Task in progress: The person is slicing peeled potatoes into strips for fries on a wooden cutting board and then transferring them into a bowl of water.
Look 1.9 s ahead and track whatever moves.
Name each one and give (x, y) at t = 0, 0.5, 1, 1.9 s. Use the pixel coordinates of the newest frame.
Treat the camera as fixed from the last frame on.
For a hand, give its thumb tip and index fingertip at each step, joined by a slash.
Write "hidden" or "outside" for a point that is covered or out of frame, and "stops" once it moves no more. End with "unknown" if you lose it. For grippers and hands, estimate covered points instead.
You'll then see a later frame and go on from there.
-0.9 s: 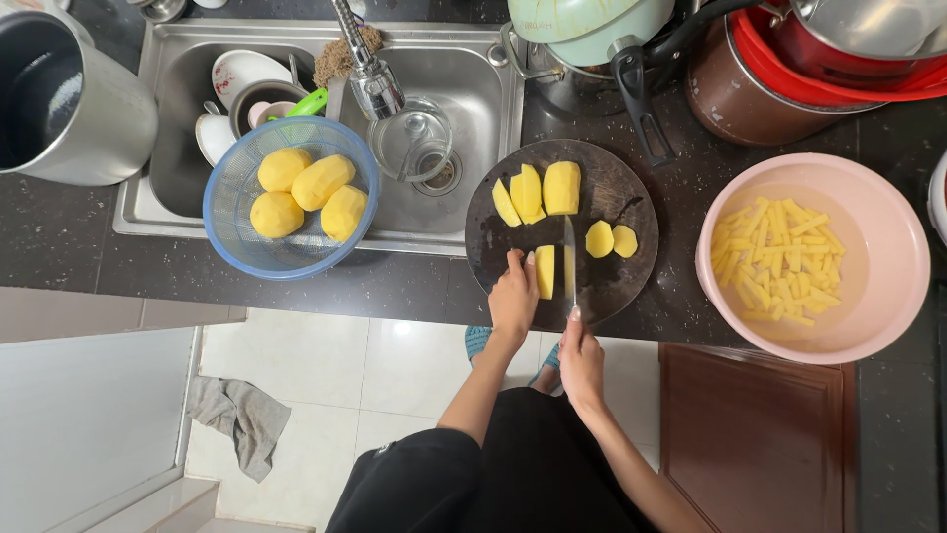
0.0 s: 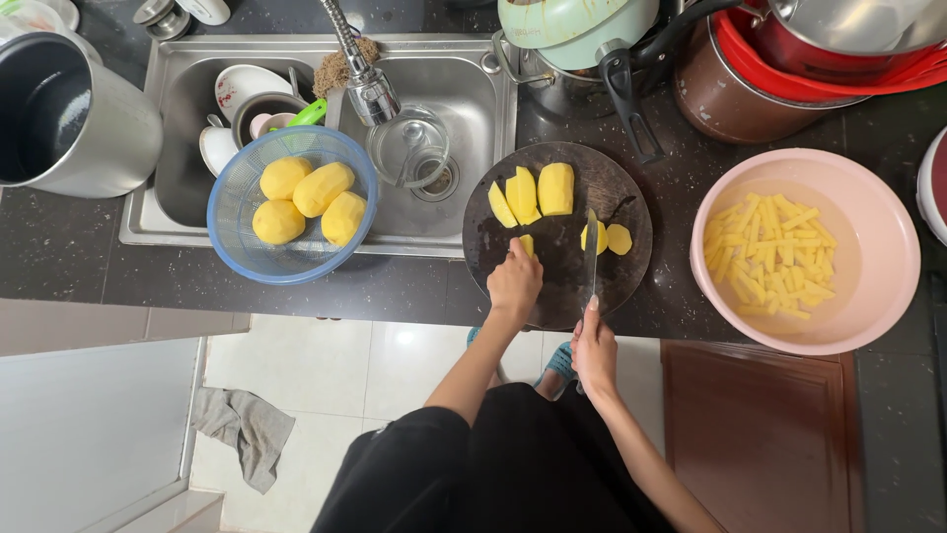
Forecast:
peeled potato piece: (527, 252) (549, 262) (557, 262) (562, 261)
left hand: (540, 260)/(522, 253) (538, 244)/(524, 230) (580, 269)/(558, 233) (564, 261)/(546, 271)

